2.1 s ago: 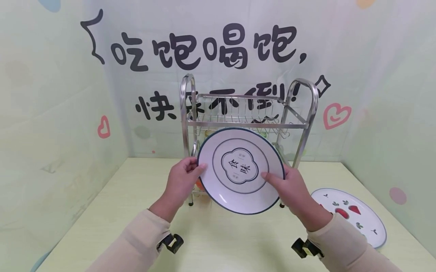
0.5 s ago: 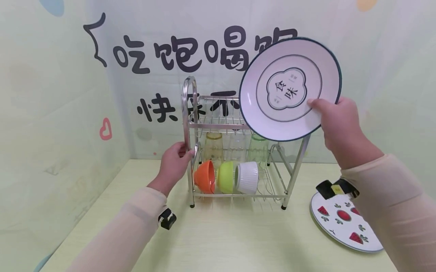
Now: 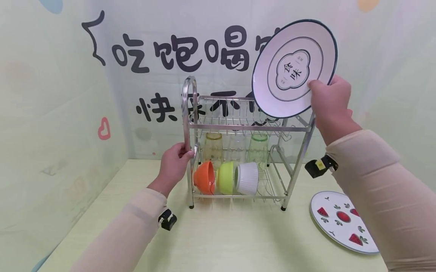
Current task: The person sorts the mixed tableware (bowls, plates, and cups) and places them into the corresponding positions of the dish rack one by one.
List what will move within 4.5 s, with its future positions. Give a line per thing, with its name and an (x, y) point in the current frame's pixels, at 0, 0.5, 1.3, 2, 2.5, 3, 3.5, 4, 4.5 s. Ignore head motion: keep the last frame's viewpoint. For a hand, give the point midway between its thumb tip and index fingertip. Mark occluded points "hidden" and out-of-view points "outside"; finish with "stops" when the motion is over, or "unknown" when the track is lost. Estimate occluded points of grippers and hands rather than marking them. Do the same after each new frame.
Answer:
white plate with dark rim and Chinese characters: (294, 70) (287, 78) (283, 88) (282, 95) (282, 96) (280, 97) (281, 97) stops
right hand: (305, 78) (295, 86) (287, 94) (285, 102) (283, 103) (281, 105) (283, 104) (286, 103) (287, 104)

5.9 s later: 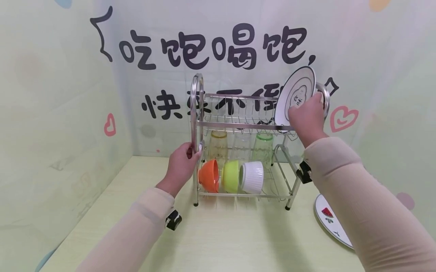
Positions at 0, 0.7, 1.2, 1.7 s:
left hand: (193, 151) (185, 157) (186, 164) (191, 171)
right hand: (299, 101) (295, 110) (294, 125) (301, 144)

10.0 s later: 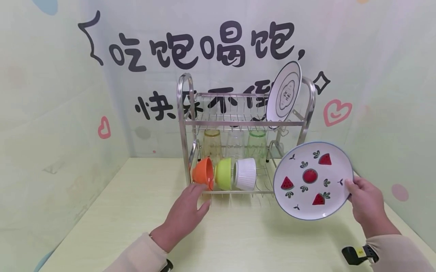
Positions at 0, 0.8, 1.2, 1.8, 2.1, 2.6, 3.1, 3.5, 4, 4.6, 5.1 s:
white plate with watermelon pattern: hidden (280, 183) (265, 184) (251, 185) (247, 184) (241, 184) (241, 182) (243, 182) (244, 180) (245, 179) (247, 175)
left hand: (204, 196) (218, 194) (222, 192) (214, 189) (209, 189) (202, 187) (201, 186) (201, 185) (202, 182) (203, 179) (204, 174)

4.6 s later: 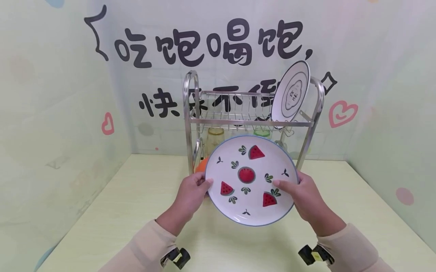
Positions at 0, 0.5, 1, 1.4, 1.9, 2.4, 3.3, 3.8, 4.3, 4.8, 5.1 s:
white plate with watermelon pattern: (250, 179) (252, 175) (260, 164) (265, 156) (270, 136) (273, 112) (288, 62) (287, 64) (285, 69) (280, 74) (276, 77)
left hand: (207, 178) (209, 172) (199, 166) (184, 157) (183, 151) (189, 147) (190, 151) stops
right hand: (266, 173) (271, 170) (279, 162) (284, 155) (289, 136) (294, 112) (303, 68) (300, 66) (296, 72) (288, 78) (284, 82)

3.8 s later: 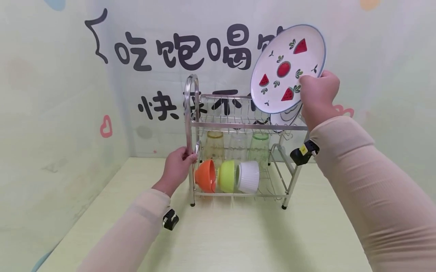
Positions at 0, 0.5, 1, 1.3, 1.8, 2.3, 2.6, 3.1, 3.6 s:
white plate with watermelon pattern: (286, 70) (285, 73) (279, 79) (276, 82) (272, 88) (270, 92) (270, 95) stops
right hand: (299, 71) (295, 77) (288, 83) (283, 86) (278, 91) (274, 95) stops

